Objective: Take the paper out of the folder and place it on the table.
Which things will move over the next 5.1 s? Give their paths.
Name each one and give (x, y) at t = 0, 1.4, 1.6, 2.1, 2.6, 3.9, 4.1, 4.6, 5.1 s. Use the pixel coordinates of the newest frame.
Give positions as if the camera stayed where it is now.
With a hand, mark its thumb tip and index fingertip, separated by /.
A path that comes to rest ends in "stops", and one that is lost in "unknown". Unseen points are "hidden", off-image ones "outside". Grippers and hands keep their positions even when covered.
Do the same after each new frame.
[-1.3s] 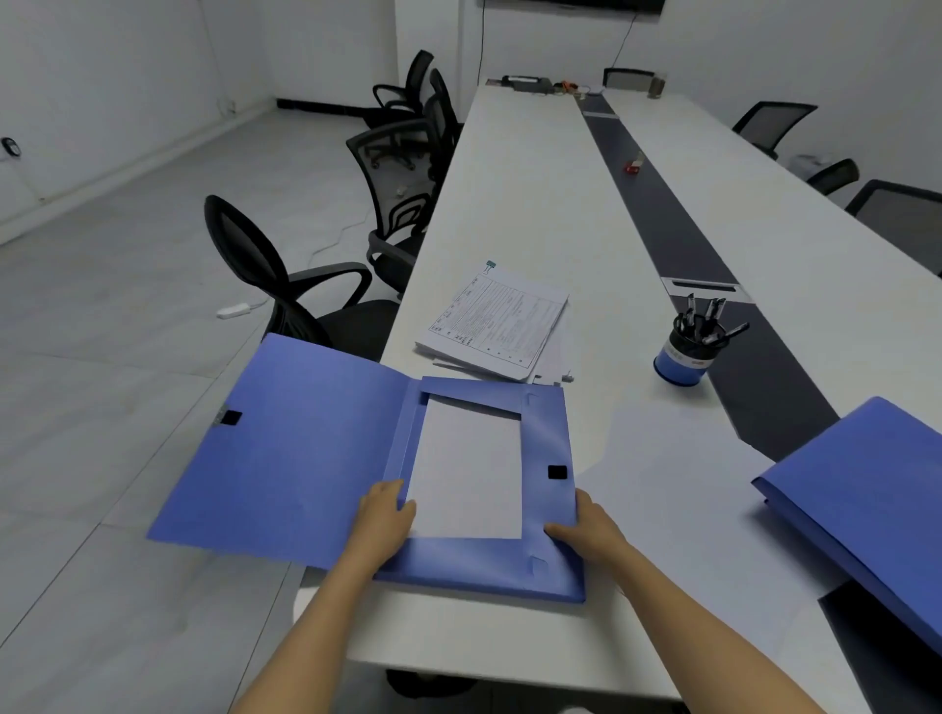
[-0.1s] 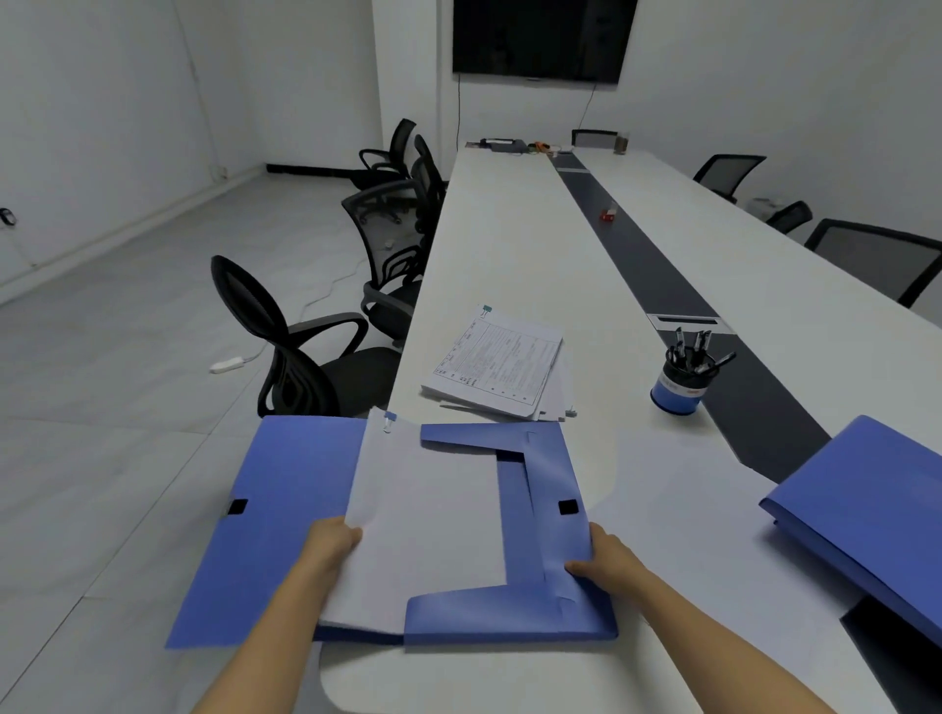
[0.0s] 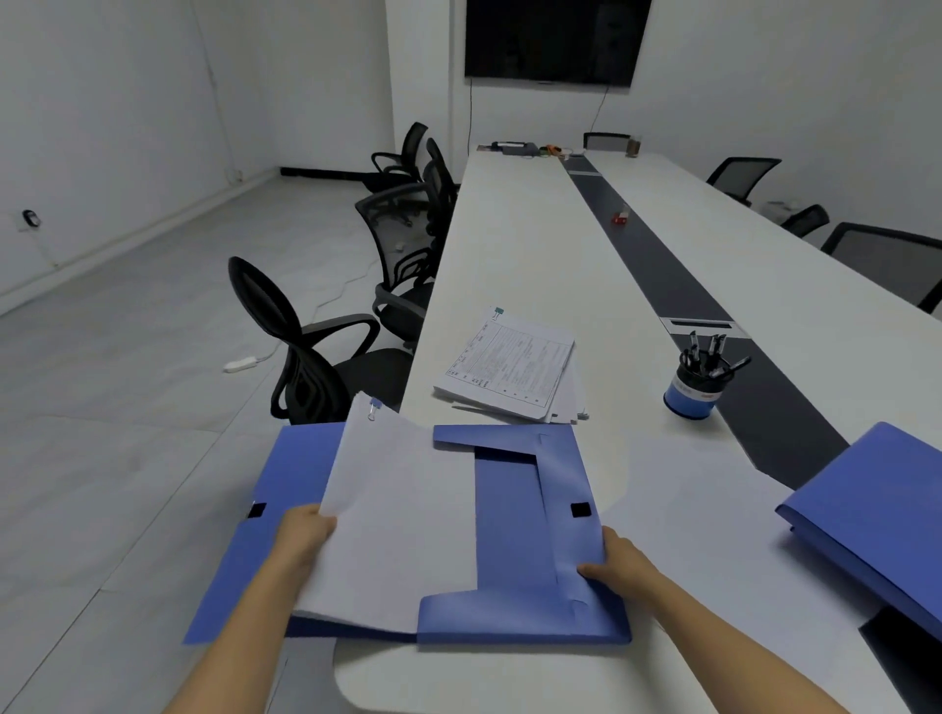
blue file folder with label: (512, 537) (504, 539) (504, 539) (501, 542) (486, 539) (560, 485) (665, 475) outside outside
blank paper packet with blue clip: (395, 518) (505, 364) (517, 357) stops
left hand: (330, 529)/(344, 527) (387, 481)/(407, 494) (379, 511)/(392, 516) (328, 575)/(288, 581) (309, 574)/(308, 550) (492, 507)/(475, 486) (583, 477)/(571, 452) (860, 510)/(831, 501) (869, 493)/(841, 498)
right hand: (572, 564)/(588, 539) (559, 381)/(563, 392) (568, 473)/(569, 466) (553, 544)/(570, 521) (540, 547)/(555, 529) (639, 515)/(640, 474) (750, 515)/(749, 481) outside outside

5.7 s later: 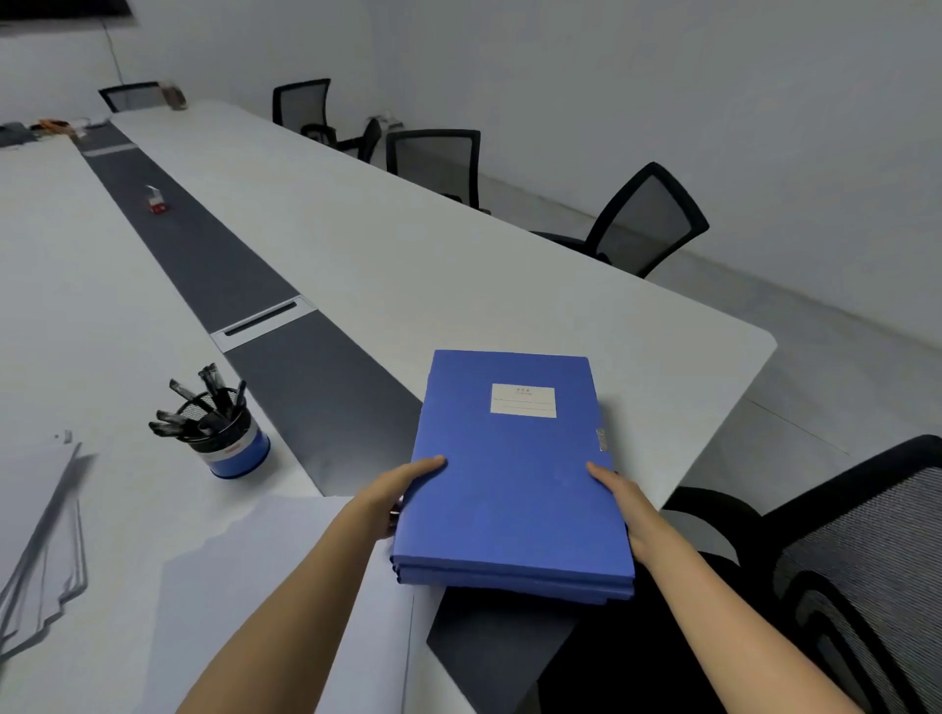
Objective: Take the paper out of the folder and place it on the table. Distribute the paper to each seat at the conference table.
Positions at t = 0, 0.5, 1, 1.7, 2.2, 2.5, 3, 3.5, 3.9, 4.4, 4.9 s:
blue file folder with label: (512, 459) (468, 436) (51, 683) outside outside outside outside outside stops
stack of blue file folders: (508, 583) (221, 553) outside outside outside outside outside outside stops
left hand: (453, 459)/(434, 481) (386, 481)/(379, 465) outside outside outside outside outside outside outside outside outside
right hand: (583, 463)/(565, 465) (542, 459)/(526, 449) outside/(119, 602) outside outside outside outside outside outside outside outside

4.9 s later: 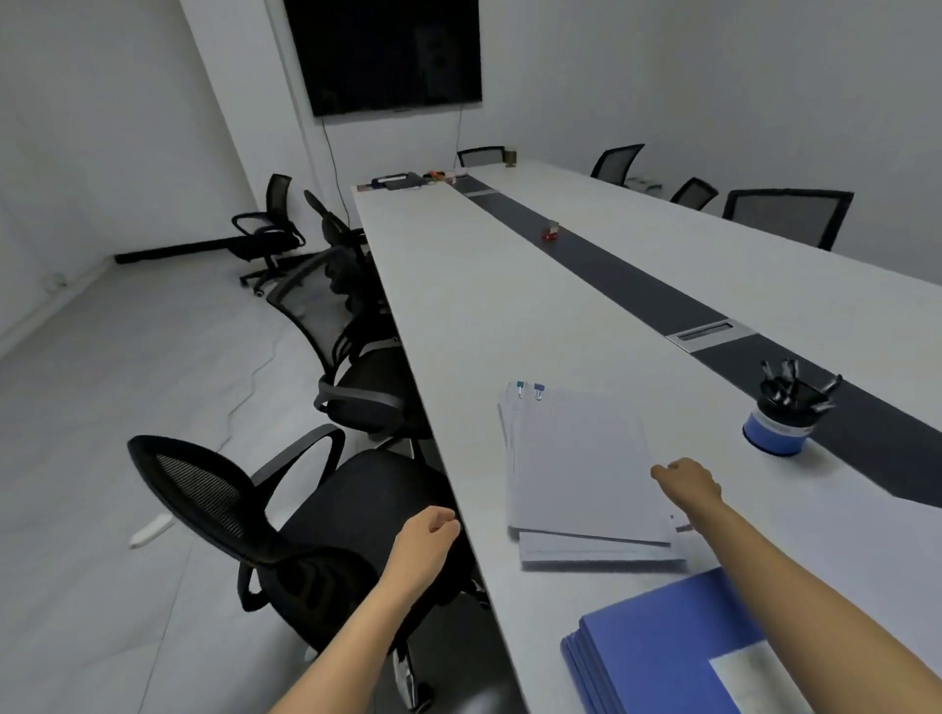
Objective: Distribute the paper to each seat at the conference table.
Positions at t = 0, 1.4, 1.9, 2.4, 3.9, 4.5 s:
blank paper packet with blue clip: (586, 464) (594, 487) (591, 497) (553, 501) (577, 404) (563, 450)
printed text packet with blue clip: hidden hidden hidden hidden (399, 413) (349, 419)
printed form packet with teal clip: hidden hidden hidden hidden (360, 311) (297, 316)
paper stack with pink clip: (596, 554) (585, 565) (568, 570) (476, 464) (306, 386) (244, 415)
left hand: (452, 519)/(455, 508) (522, 438)/(517, 445) (523, 444)/(519, 447) (510, 432)/(504, 439) (332, 398)/(355, 400) (273, 409)/(296, 407)
right hand: (655, 470)/(661, 479) (627, 467)/(676, 475) (610, 470)/(656, 486) (573, 493)/(597, 502) (571, 416)/(590, 402) (460, 389)/(471, 388)

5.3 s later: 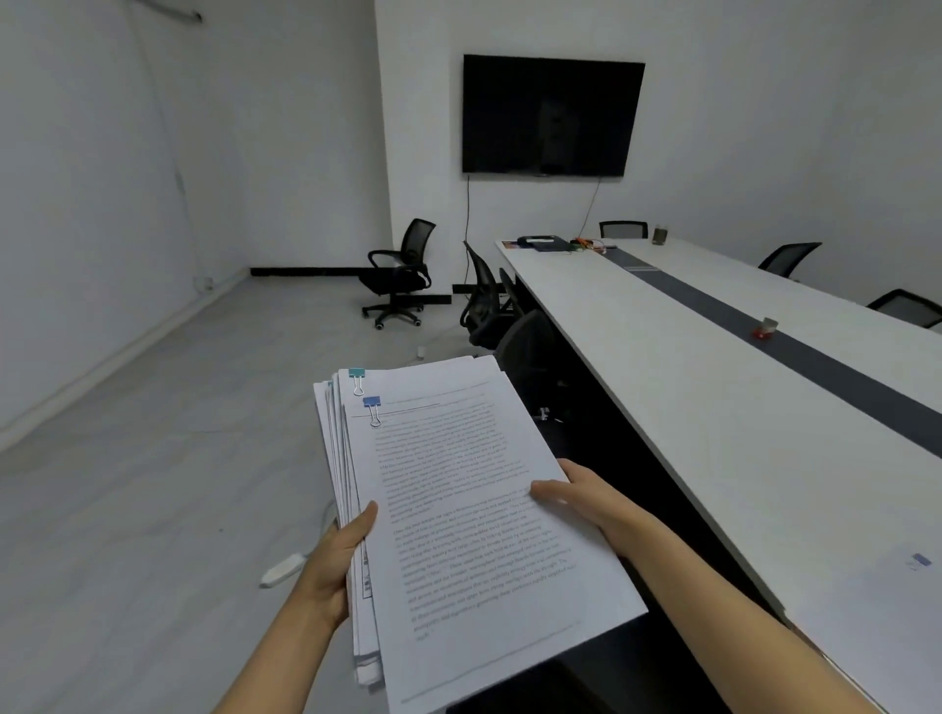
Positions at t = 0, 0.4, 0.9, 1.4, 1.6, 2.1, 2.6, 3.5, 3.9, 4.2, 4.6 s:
printed text packet with blue clip: (478, 530) (437, 470) (437, 430) (449, 404) (464, 404) (562, 388) (687, 378) (685, 410) stops
printed form packet with teal clip: (412, 378) (386, 350) (414, 337) (460, 325) (477, 328) (489, 377) (552, 366) (553, 349) (517, 339) (512, 348) (513, 348)
paper stack with pink clip: (344, 493) (316, 417) (345, 358) (364, 318) (377, 314) (434, 304) (510, 336) (486, 314) (454, 308) (434, 272) (444, 266)
left hand: (394, 505)/(409, 497) (348, 435)/(367, 433) (368, 373)/(382, 384) (369, 328)/(395, 350) (380, 325)/(406, 345) (444, 317)/(456, 325) (508, 292)/(517, 306) (486, 270)/(503, 283) (448, 266)/(462, 278) (442, 271)/(450, 283) (449, 275)/(458, 287)
right hand: (525, 489)/(529, 473) (464, 409)/(465, 409) (448, 365)/(454, 369) (443, 345)/(450, 343) (453, 342)/(464, 336) (542, 335)/(555, 331) (657, 331)/(675, 342) (537, 273)/(545, 279) (501, 272)/(505, 272) (492, 277)/(494, 274) (502, 274)/(499, 277)

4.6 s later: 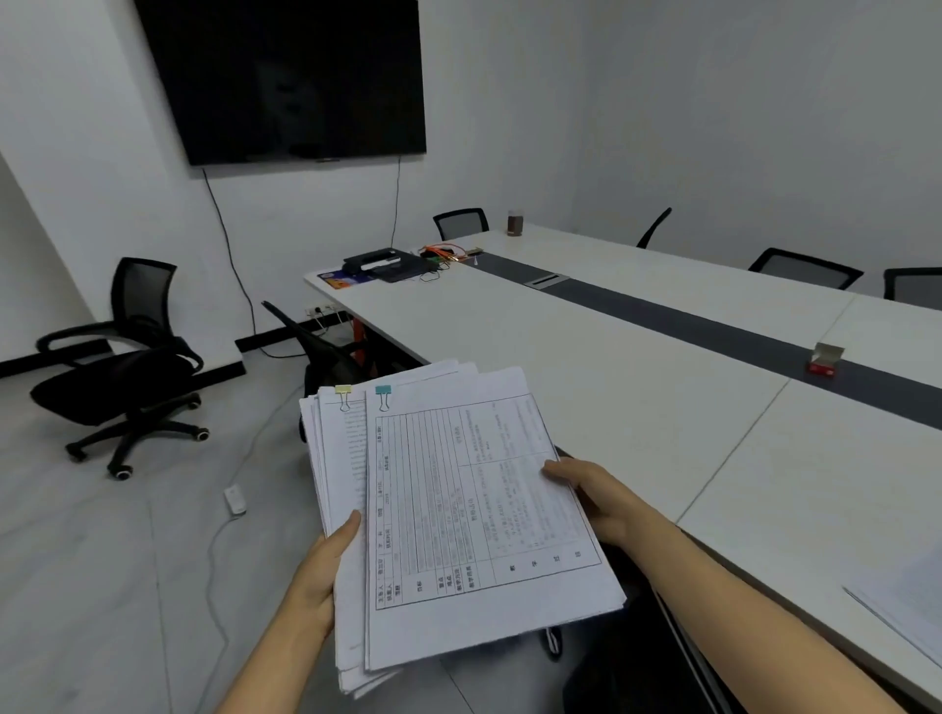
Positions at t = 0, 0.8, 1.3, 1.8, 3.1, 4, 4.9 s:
printed form packet with teal clip: (478, 508) (592, 367) (607, 423) (607, 423) (607, 423) hidden hidden
printed text packet with yellow clip: (346, 449) (418, 405) (418, 409) (371, 403) (350, 348) (441, 341) (441, 341)
paper stack with pink clip: (324, 478) (428, 449) (408, 455) (341, 447) (258, 318) (299, 297) (204, 281)
left hand: (363, 516)/(387, 515) (367, 373)/(382, 377) (352, 377)/(370, 380) (291, 377)/(311, 376) (271, 314)/(285, 320) (270, 294)/(281, 303) (175, 272)/(182, 278)
right hand: (539, 470)/(523, 472) (603, 343)/(608, 351) (515, 352)/(518, 360) (391, 332)/(401, 341) (357, 297)/(358, 293) (420, 302)/(428, 309) (240, 264)/(238, 275)

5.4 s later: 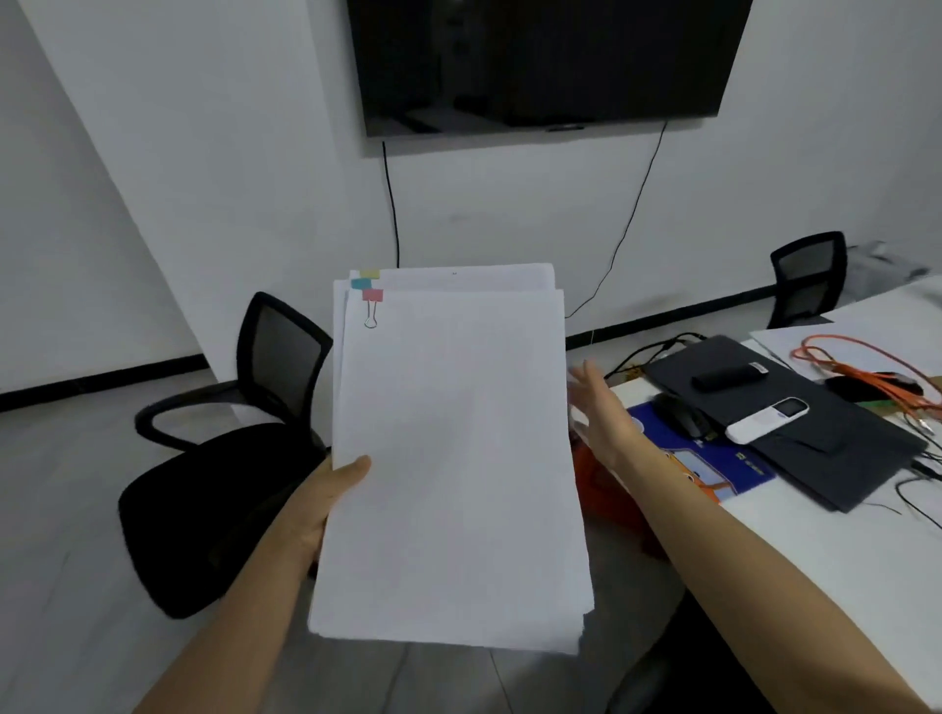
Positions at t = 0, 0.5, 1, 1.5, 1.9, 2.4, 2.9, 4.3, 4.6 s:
paper stack with pink clip: (453, 459) (442, 335) (472, 288) (536, 251) (548, 231) (568, 218) (637, 202) (856, 187) (903, 196)
left hand: (378, 479)/(398, 444) (388, 330)/(404, 336) (436, 280)/(444, 287) (506, 247)/(509, 252) (520, 228)/(523, 225) (550, 210)/(554, 216) (621, 192)/(626, 190) (841, 180)/(848, 179) (896, 184)/(902, 187)
right hand: (587, 354)/(565, 363) (517, 284)/(482, 306) (496, 277)/(495, 283) (555, 240)/(557, 236) (562, 223)/(564, 217) (584, 205)/(587, 201) (655, 206)/(655, 200) (885, 178)/(889, 185) (930, 190)/(941, 196)

